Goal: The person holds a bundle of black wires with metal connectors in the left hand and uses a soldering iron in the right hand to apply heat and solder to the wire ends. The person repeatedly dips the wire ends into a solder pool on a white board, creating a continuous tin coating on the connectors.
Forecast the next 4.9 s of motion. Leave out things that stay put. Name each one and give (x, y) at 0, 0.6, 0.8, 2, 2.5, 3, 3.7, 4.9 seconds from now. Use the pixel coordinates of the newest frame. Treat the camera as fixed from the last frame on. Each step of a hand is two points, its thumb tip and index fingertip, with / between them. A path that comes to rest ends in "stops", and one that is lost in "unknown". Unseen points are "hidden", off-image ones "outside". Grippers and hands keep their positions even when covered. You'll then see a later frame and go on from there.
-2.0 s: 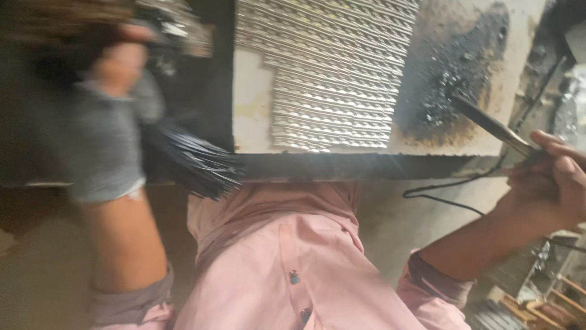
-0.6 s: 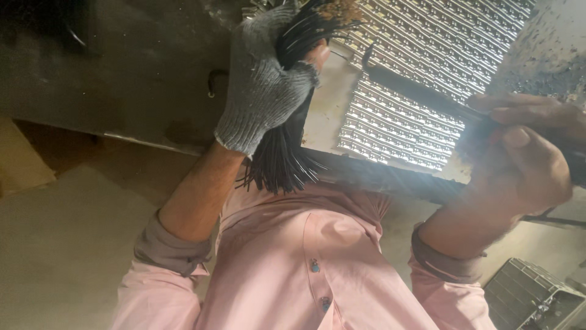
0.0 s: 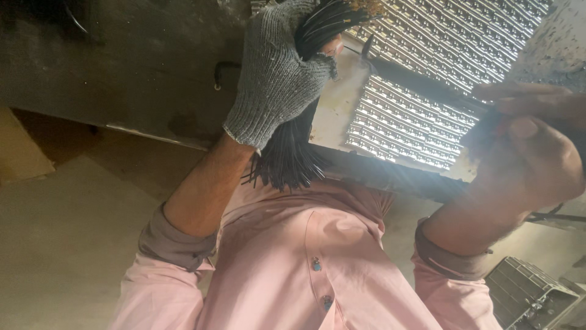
bundle of black wires: (300, 87) (301, 80) (303, 82) (283, 74) (284, 75) (281, 74) (286, 77) (282, 80)
soldering iron: (472, 106) outside outside (542, 149) outside outside outside outside
left hand: (342, 41)/(331, 40) (335, 27)/(331, 37) (327, 38)/(334, 36) (307, 47)/(291, 29) (313, 44)/(303, 35) (309, 44)/(297, 35) (314, 45)/(307, 40) (307, 49)/(300, 43)
right hand: (525, 124)/(515, 114) outside outside (531, 131)/(540, 128) outside outside outside outside

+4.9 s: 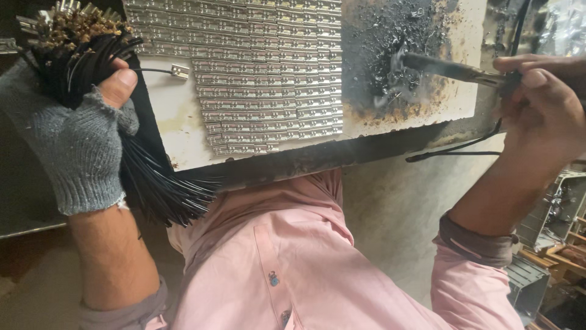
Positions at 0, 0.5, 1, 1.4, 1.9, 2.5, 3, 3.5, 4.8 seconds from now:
bundle of black wires: (116, 115) (117, 113) (119, 114) (116, 113) (112, 117) (18, 150) (30, 120) (58, 122) (107, 97)
soldering iron: (494, 80) (495, 80) (496, 80) (493, 84) (495, 84) (488, 87) (493, 85) hidden (306, 14)
left hand: (125, 74)/(112, 71) (129, 75)/(107, 67) (132, 71)/(115, 69) (132, 73)/(116, 68) (122, 82)/(115, 69) (82, 77)/(72, 66) (58, 66)/(51, 59) (59, 45)/(65, 49) (101, 26)/(90, 25)

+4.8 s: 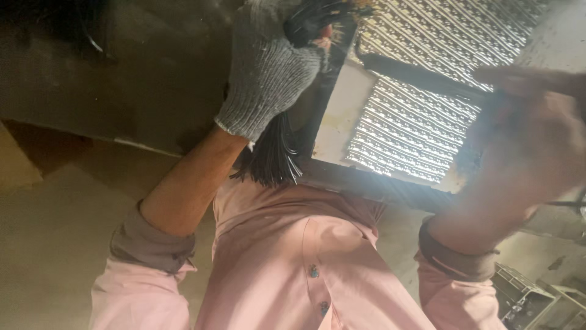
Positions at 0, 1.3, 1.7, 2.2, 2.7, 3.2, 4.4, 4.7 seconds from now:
bundle of black wires: (288, 82) (293, 84) (296, 86) (292, 85) (247, 79) (293, 96) (306, 93) (303, 96)
soldering iron: (481, 95) (482, 116) (470, 107) (555, 145) (559, 218) (556, 194) (543, 143) (568, 208)
left hand: (324, 32)/(316, 27) (344, 42)/(334, 37) (344, 41)/(336, 33) (343, 42)/(338, 33) (287, 30)/(279, 32) (328, 64)/(314, 56) (346, 53)/(345, 46) (339, 53)/(319, 39)
right hand: (532, 126)/(520, 119) (531, 141)/(535, 127) (517, 125)/(504, 111) (576, 173)/(555, 154) outside/(583, 232) outside/(566, 214) (570, 167)/(546, 159) outside/(584, 233)

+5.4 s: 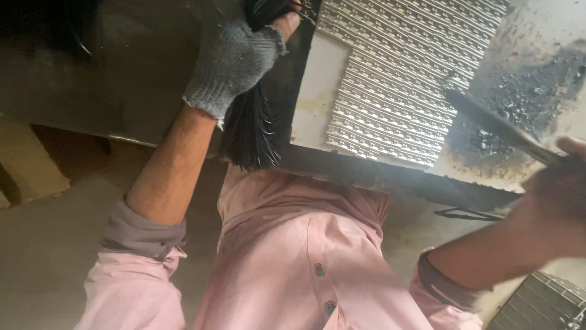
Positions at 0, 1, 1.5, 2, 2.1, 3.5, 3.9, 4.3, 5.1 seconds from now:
bundle of black wires: (256, 64) (279, 57) (285, 61) (262, 60) (232, 51) (285, 63) (285, 65) (261, 61) (274, 67)
soldering iron: (545, 154) (458, 48) (433, 54) outside outside (450, 56) (459, 62) outside (520, 151)
left hand: (295, 20)/(290, 14) (314, 2)/outside (319, 19)/(295, 33) (283, 26)/(275, 17) (239, 6)/(240, 13) (328, 16)/(320, 8) (322, 21)/(317, 12) (272, 23)/(264, 14) (313, 13)/(313, 16)
right hand: outside/(582, 160) (521, 49)/(491, 55) (508, 69)/(479, 66) outside outside (499, 66)/(495, 56) (524, 83)/(504, 74) outside (582, 180)/(560, 161)

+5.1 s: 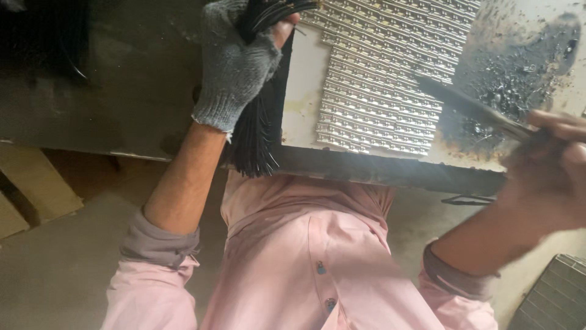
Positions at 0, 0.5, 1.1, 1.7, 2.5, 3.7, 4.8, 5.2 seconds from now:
bundle of black wires: (259, 72) (278, 76) (279, 77) (251, 70) (242, 57) (260, 55) (250, 57) (232, 49)
soldering iron: (517, 130) (450, 69) (415, 72) outside (478, 79) (432, 26) outside (583, 159)
left hand: (291, 16)/(292, 19) (320, 23)/(305, 24) (310, 28)/(304, 37) (263, 20)/(258, 40) outside/(264, 15) outside (265, 11)/(255, 7) (246, 7)/(231, 9)
right hand: (582, 154)/(559, 136) (501, 80)/(487, 69) (467, 93)/(454, 79) outside (537, 98)/(512, 91) (484, 28)/(459, 31) outside outside

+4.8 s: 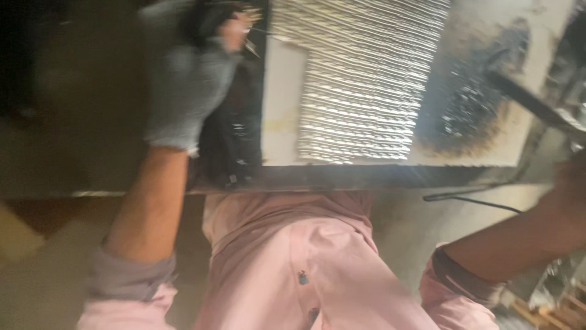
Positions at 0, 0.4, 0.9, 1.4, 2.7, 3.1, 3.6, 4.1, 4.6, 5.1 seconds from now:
bundle of black wires: (222, 78) (202, 71) (232, 79) (246, 81) (230, 80) (165, 75) (240, 81) (251, 81) (244, 81) (166, 65)
soldering iron: (568, 126) (536, 148) (433, 69) (409, 45) hidden (538, 148) (462, 93) (415, 51) (542, 82) (533, 149)
left hand: (233, 30)/(222, 27) (213, 28)/(196, 29) (264, 25)/(250, 24) (273, 29)/(258, 25) (250, 28)/(235, 19) (178, 27)/(177, 24) (276, 28)/(266, 30) (277, 33)/(274, 27) (272, 30)/(265, 26) (170, 15)/(181, 37)
right hand: outside/(578, 145) (580, 173)/(564, 164) (490, 85)/(472, 80) (458, 54)/(448, 49) unknown

